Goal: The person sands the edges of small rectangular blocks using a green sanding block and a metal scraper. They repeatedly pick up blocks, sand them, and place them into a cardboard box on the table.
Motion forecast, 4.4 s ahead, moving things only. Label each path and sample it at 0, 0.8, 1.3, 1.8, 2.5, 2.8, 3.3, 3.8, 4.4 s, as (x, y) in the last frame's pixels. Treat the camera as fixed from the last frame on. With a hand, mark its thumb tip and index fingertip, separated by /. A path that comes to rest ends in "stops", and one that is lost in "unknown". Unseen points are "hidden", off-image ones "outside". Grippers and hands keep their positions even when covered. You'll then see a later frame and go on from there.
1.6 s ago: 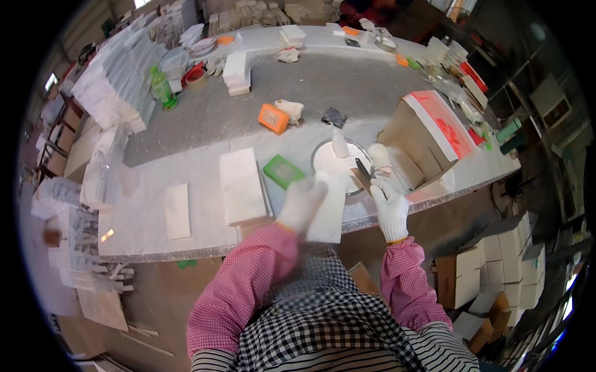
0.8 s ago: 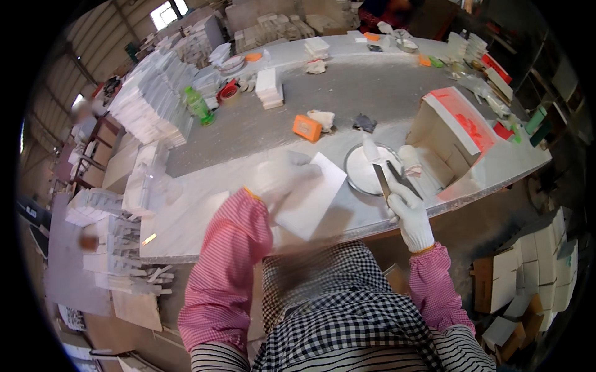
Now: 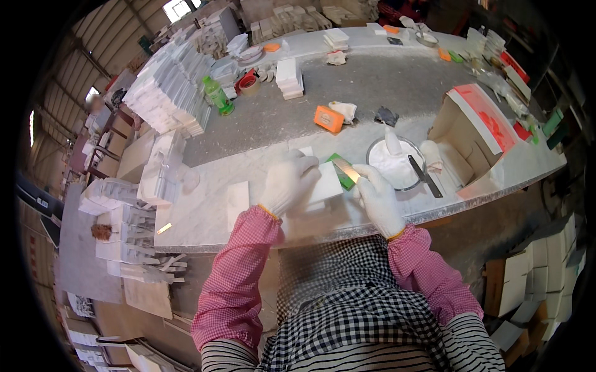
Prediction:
metal scraper blade: (348, 171) (337, 167) (337, 168) (339, 171) (343, 173) (336, 170) (337, 166) (336, 178) (413, 163)
left hand: (316, 173)/(316, 164) (327, 200)/(313, 160) (328, 200)/(314, 162) (328, 200)/(313, 162) (330, 200)/(313, 162) (329, 200)/(314, 160) (330, 200)/(314, 161) (328, 200)/(314, 162) (313, 211)/(298, 166)
right hand: (361, 180)/(352, 172) (347, 172)/(342, 161) (346, 175)/(343, 164) (349, 180)/(345, 170) (357, 180)/(349, 169) (347, 173)/(341, 164) (348, 168)/(341, 158) (349, 179)/(340, 171) (408, 176)/(409, 171)

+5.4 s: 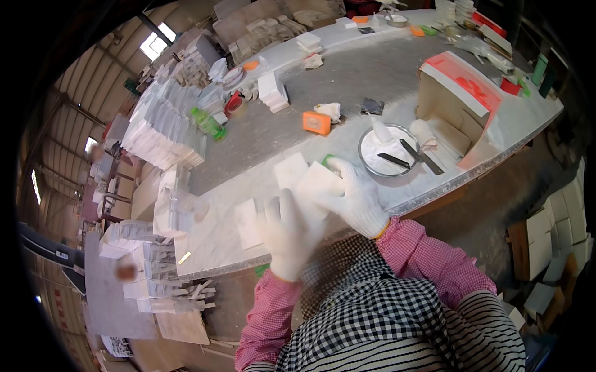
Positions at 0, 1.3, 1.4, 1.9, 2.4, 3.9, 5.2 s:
white marble tile: (312, 193) (311, 229) (307, 232) (242, 228) (217, 229) (249, 218) (228, 224)
left hand: (321, 216)/(289, 189) (289, 246)/(309, 243) (300, 255)/(314, 249) (237, 242)/(245, 239) (214, 248)/(221, 243) (241, 230)/(250, 230) (242, 225)/(226, 229)
right hand: (319, 196)/(331, 162) (328, 188)/(324, 198) (326, 195)/(322, 200) (344, 194)/(341, 192) (345, 215)/(344, 209) (344, 217)/(346, 214) (344, 219)/(342, 208)

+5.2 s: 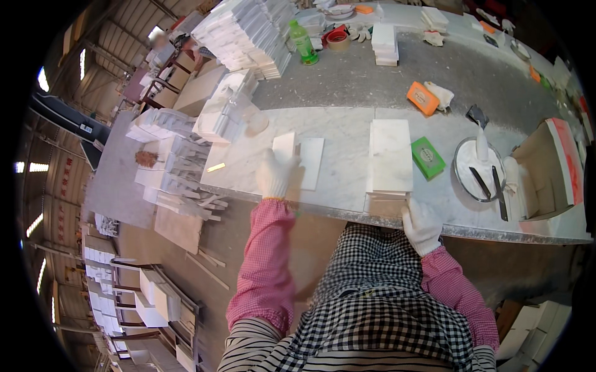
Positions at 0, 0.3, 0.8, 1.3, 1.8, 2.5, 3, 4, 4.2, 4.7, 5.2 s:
white marble tile: (283, 153) (310, 156) (303, 140) (300, 145) stops
white marble tile: (311, 164) (312, 160) (303, 144) (300, 149) (300, 149) hidden hidden hidden hidden hidden hidden
white marble tile: (391, 155) (391, 155) (391, 155) (391, 155) (391, 155) (396, 161) (378, 187) (388, 245) (397, 244) (390, 221) (385, 212)
left hand: (298, 160)/(277, 156) (317, 165)/(296, 155) (315, 153)/(293, 139) (336, 142)/(329, 133) (367, 184)/(369, 164) (350, 172)/(348, 156) (320, 157)/(350, 151) (398, 256)/(399, 254) (389, 251)/(391, 243) (370, 221)/(381, 207) (355, 217)/(375, 194)
right hand: (406, 208)/(410, 197) (407, 208)/(410, 198) (407, 209)/(409, 197) (407, 207)/(409, 198) (425, 175)/(415, 186) (413, 178)/(407, 175) (420, 195)/(413, 187) (377, 220)/(380, 196) (407, 195)/(407, 173) (422, 175)/(436, 143) (408, 189)/(426, 148)

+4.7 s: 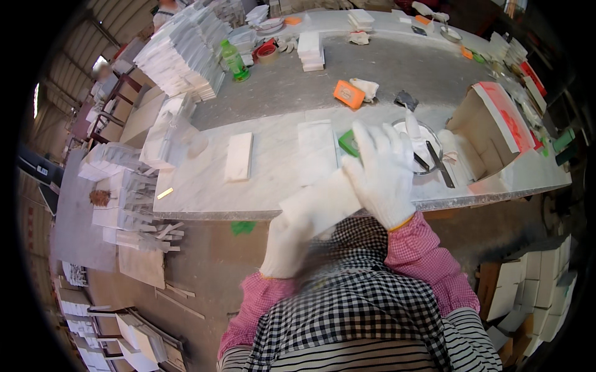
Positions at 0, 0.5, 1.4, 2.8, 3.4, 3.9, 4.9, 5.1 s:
white marble tile: (322, 204) (318, 193) (245, 169) (237, 155) stops
greyish marble tile: (318, 151) (318, 151) (318, 151) (318, 151) (317, 147) (279, 158) (297, 199) (304, 207)
left hand: (307, 210)/(318, 198) (290, 207)/(309, 186) (228, 189)/(241, 177) (281, 169)/(270, 166) (339, 172)/(301, 149) (292, 183)/(263, 163) (322, 233)/(278, 198) (286, 219)/(281, 202)
right hand: (349, 159)/(357, 128) (336, 173)/(344, 132) (364, 185)/(363, 172) (362, 186)/(363, 175) (362, 187)/(362, 177) (362, 187)/(362, 176) (318, 180)/(314, 168) (330, 172)/(322, 173)

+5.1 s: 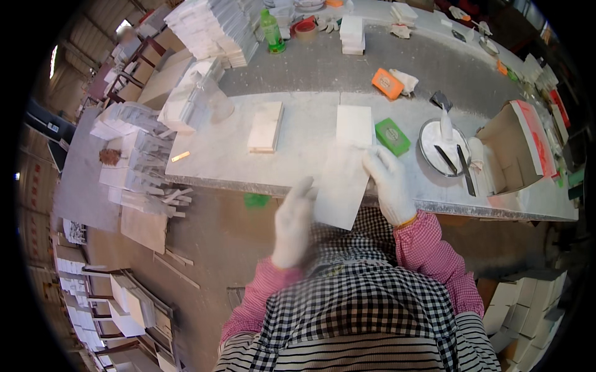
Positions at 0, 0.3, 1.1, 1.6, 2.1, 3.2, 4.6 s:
greyish marble tile: (342, 188) (339, 189) (221, 171) (227, 154) stops
white marble tile: (355, 126) (355, 126) (355, 126) (355, 126) (355, 126) (341, 137) (286, 128)
left hand: (314, 199)/(308, 180) (317, 208)/(329, 203) (216, 181)/(223, 179) (216, 168)/(221, 169) (289, 161)/(293, 156) (310, 148)/(319, 156) (260, 149)/(272, 149)
right hand: (366, 157)/(356, 157) (371, 153)/(357, 155) (388, 182)/(385, 177) (383, 186)/(381, 181) stops

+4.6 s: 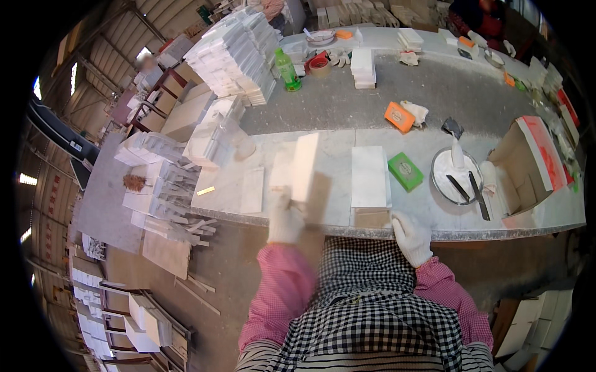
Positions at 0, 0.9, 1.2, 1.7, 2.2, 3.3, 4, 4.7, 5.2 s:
white marble tile: (304, 167) (286, 162) stops
white marble tile: (369, 177) (369, 177) (369, 177) (369, 177) (365, 177) (370, 224) (357, 208) (364, 207) (373, 199)
left hand: (281, 187)/(292, 186) (272, 177)/(281, 182) (333, 187)/(341, 201) (347, 188)/(352, 202) (340, 190)/(347, 199) (344, 235)/(353, 241) (333, 224)/(344, 230) (346, 235)/(354, 232) (350, 221)/(358, 224)
right hand: (398, 221)/(396, 214) (397, 221)/(395, 213) (399, 219)/(400, 206) (380, 222)/(386, 199) (380, 222)/(380, 205) (392, 204)/(386, 197) (354, 241)/(352, 235) (376, 222)/(371, 233) (395, 224)/(392, 219)

